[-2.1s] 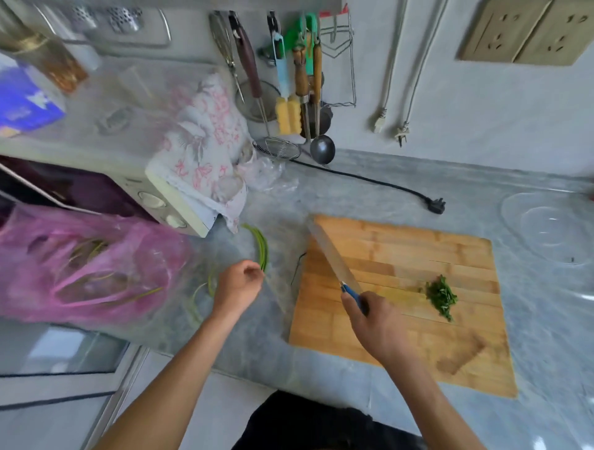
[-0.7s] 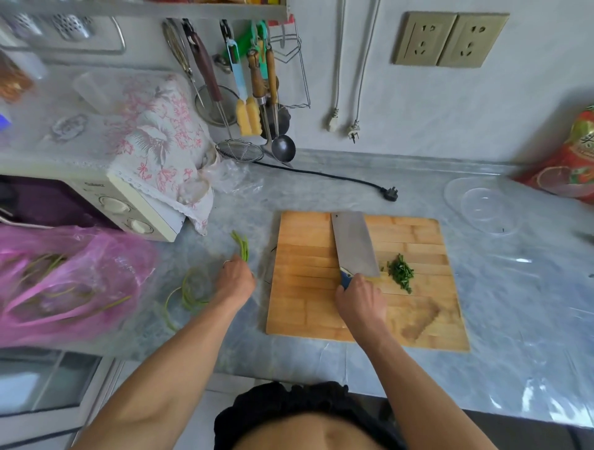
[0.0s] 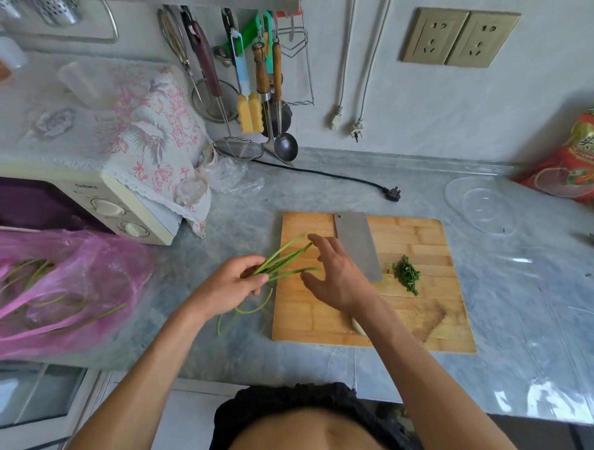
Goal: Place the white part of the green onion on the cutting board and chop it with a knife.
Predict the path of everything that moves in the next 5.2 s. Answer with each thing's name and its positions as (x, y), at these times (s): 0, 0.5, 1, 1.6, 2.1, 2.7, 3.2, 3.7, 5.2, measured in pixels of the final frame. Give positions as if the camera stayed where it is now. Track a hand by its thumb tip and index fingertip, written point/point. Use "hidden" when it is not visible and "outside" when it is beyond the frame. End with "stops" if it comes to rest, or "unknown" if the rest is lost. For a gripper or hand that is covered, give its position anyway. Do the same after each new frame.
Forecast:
cleaver with blue handle: (358, 252) (358, 252) (358, 252) (358, 252) (358, 252) (358, 252) (358, 252) (358, 252) (353, 232)
bunch of long green onion stalks: (260, 272) (235, 261) (259, 258) (271, 259) (277, 262) (280, 258) (266, 254) (256, 266) (288, 263)
left hand: (266, 277)/(268, 279) (250, 255)/(257, 257) (270, 252)/(276, 259) (285, 251)/(288, 264) (287, 255)/(294, 265) (285, 256)/(295, 251) (283, 247)/(295, 244) (269, 263)/(258, 270) (313, 261)/(315, 253)
right hand: (301, 273)/(308, 236) (305, 254)/(301, 262) (316, 250)/(314, 253) (320, 248)/(314, 254) (310, 254)/(306, 255) (325, 252)/(320, 252) (312, 231)/(311, 258) (324, 250)/(319, 275) (358, 277)/(359, 301)

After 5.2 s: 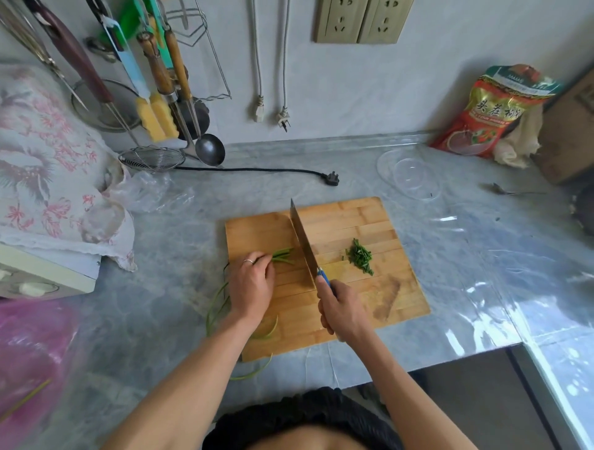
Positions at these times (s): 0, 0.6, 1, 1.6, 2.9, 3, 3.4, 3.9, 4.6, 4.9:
cleaver with blue handle: (307, 251) (351, 245) (383, 241) (397, 252) (330, 264) (318, 269) (301, 272) (311, 272) (310, 263) (313, 267)
bunch of long green onion stalks: (243, 276) (246, 282) (254, 287) (261, 294) (266, 307) (266, 309) (264, 334) (266, 337) stops
left hand: (269, 267)/(268, 259) (272, 266)/(272, 258) (281, 268)/(279, 261) (286, 275)/(290, 261) (273, 274)/(276, 273) stops
right hand: (318, 276)/(323, 300) (333, 270)/(335, 294) (338, 268)/(348, 289) (344, 272)/(351, 295) (318, 282)/(327, 305) (314, 285)/(325, 308) (313, 281)/(324, 305) (318, 272)/(332, 298) (309, 274)/(327, 304) (311, 275)/(329, 304)

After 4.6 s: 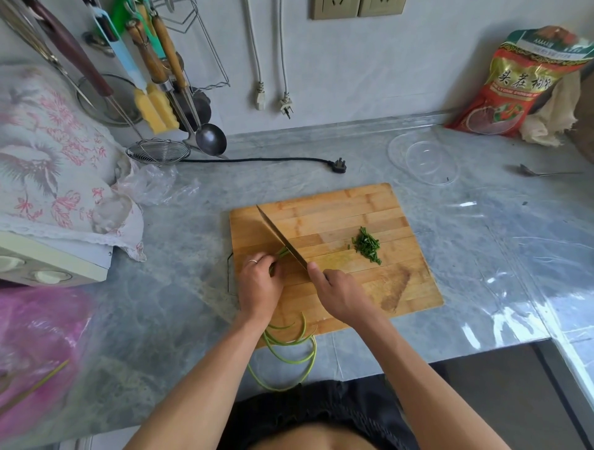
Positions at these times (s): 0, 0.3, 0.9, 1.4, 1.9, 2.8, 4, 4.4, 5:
cleaver with blue handle: (288, 244) (290, 243) (282, 252) (282, 251) (281, 249) (286, 248) (276, 253) (291, 250) (269, 248)
right hand: (309, 263)/(329, 293) (311, 263)/(330, 293) (306, 272)/(327, 302) (303, 274)/(321, 302) (299, 271)/(320, 299) (307, 271)/(328, 301) (295, 278)/(314, 307) (311, 261)/(318, 297) (285, 268)/(307, 294)

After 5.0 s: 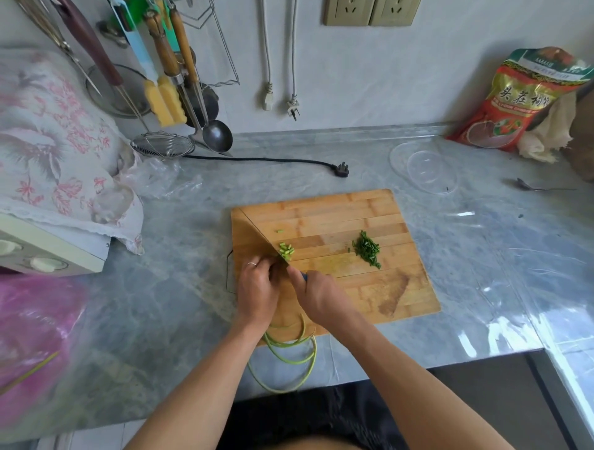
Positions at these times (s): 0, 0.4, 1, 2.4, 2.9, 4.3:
cleaver with blue handle: (271, 246) (268, 243) (268, 221) (270, 251) (275, 255) (269, 260)
right hand: (287, 266)/(306, 294) (285, 264)/(302, 291) (291, 240)/(295, 265) (288, 273)/(304, 298) (295, 280)/(318, 309) (292, 282)/(315, 311)

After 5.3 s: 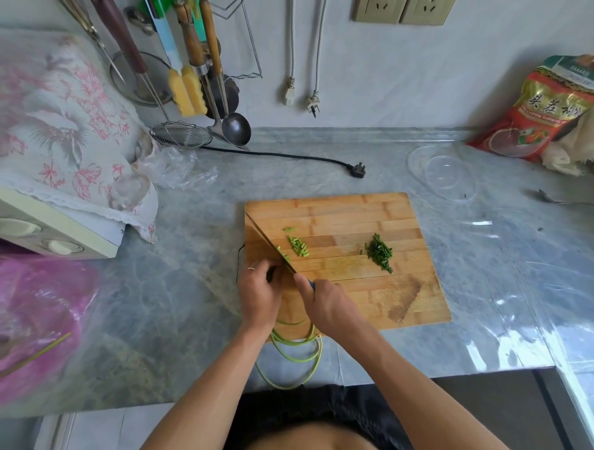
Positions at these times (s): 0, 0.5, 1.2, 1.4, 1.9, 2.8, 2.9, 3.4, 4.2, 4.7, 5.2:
cleaver with blue handle: (277, 251) (286, 254) (291, 250) (284, 257) (283, 258) (279, 259) (280, 264) (283, 253) (280, 271) (291, 256) (285, 252)
bunch of long green onion stalks: (276, 332) (277, 335) (267, 329) (269, 333) (271, 334) (271, 336) (271, 336) (271, 337) (272, 338) (272, 340) (266, 324)
left hand: (277, 269)/(280, 267) (278, 270)/(279, 269) (277, 271)/(276, 266) (277, 270)/(279, 266) (276, 276)/(281, 266) (272, 278)/(278, 267) (272, 278)/(279, 267) (273, 279)/(278, 270) (272, 281)/(276, 274) (272, 283)/(274, 275) (273, 271)/(275, 267)
right hand: (296, 275)/(318, 305) (305, 275)/(318, 308) (313, 273)/(331, 307) (308, 281)/(329, 312) (303, 285)/(321, 310) (304, 284)/(328, 316) (305, 287)/(329, 319) (302, 276)/(310, 305) (302, 292)/(327, 322) (309, 278)/(311, 314) (308, 278)/(332, 310)

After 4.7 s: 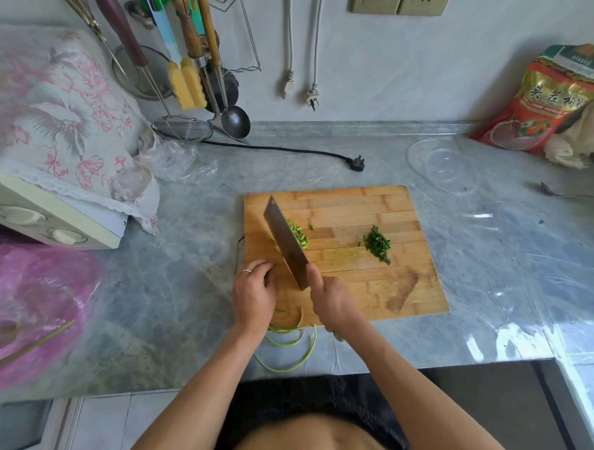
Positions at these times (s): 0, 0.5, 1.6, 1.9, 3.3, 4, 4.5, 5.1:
cleaver with blue handle: (289, 246) (282, 241) (280, 243) (290, 246) (278, 256) (278, 255) (269, 251) (252, 215)
bunch of long green onion stalks: (270, 328) (265, 313) (271, 315) (270, 313) (264, 322) stops
left hand: (271, 273)/(273, 265) (272, 262)/(274, 257) (274, 264)/(276, 260) (275, 264)/(276, 258) (265, 276)/(271, 267) (260, 282)/(268, 264) stops
right hand: (307, 267)/(309, 303) (305, 266)/(328, 298) (297, 263)/(310, 295) (309, 257)/(316, 295) (301, 276)/(325, 306) (300, 269)/(316, 304) (287, 270)/(300, 297) (271, 235)/(277, 261)

